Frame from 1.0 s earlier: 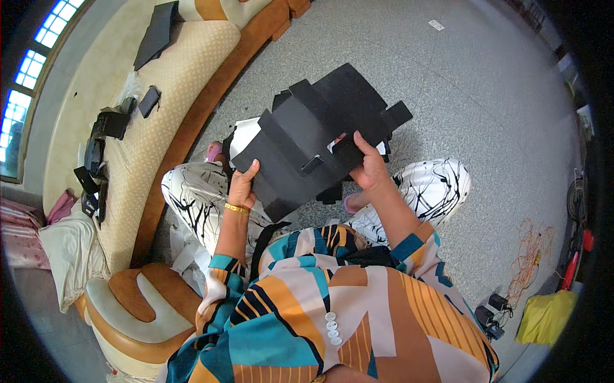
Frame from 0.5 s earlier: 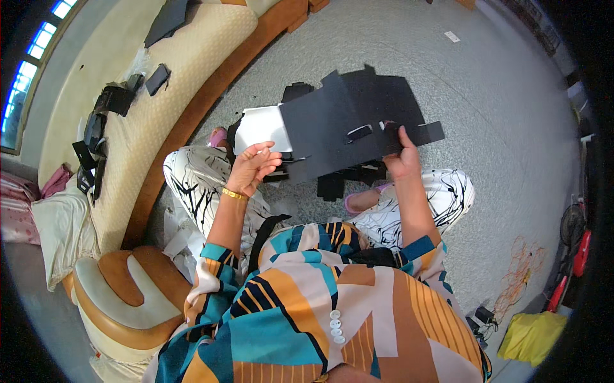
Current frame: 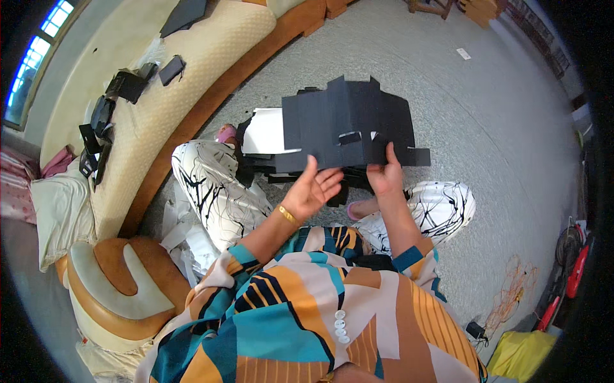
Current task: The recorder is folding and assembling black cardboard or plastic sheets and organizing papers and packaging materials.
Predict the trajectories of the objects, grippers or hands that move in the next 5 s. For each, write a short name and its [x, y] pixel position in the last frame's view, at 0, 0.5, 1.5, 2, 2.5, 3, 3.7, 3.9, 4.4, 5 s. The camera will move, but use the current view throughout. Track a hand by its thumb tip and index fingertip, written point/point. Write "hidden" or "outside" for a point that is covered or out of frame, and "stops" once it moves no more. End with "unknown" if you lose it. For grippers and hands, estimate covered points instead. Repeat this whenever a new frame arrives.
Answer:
black die-cut cardboard sheet: [351, 123] [350, 125] [336, 132] [337, 138] [340, 137] [340, 139] stops
left hand: [309, 159]/[329, 163] [279, 145]/[286, 143] [277, 135]/[284, 135] [273, 130]/[259, 128] [350, 163]/[342, 133] [348, 165]/[341, 137] [318, 157]/[310, 134] unknown
right hand: [393, 143]/[385, 137] [389, 145]/[383, 140] [384, 150]/[387, 153] [379, 157]/[383, 161] [382, 161]/[389, 165] [357, 154]/[367, 138] [359, 162]/[370, 145] [359, 164]/[370, 147] [358, 152]/[371, 138] [357, 157]/[372, 142]

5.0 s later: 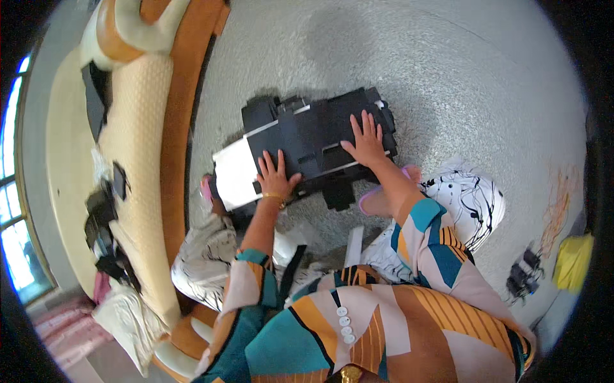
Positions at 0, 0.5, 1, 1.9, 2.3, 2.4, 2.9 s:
black die-cut cardboard sheet: [316, 139] [313, 139] [317, 143] [313, 143] [312, 145] [311, 146] [303, 142]
left hand: [300, 175]/[279, 150] [299, 176]/[279, 151] [304, 178]/[284, 154] [293, 152]/[276, 143] [298, 159]/[278, 142] unknown

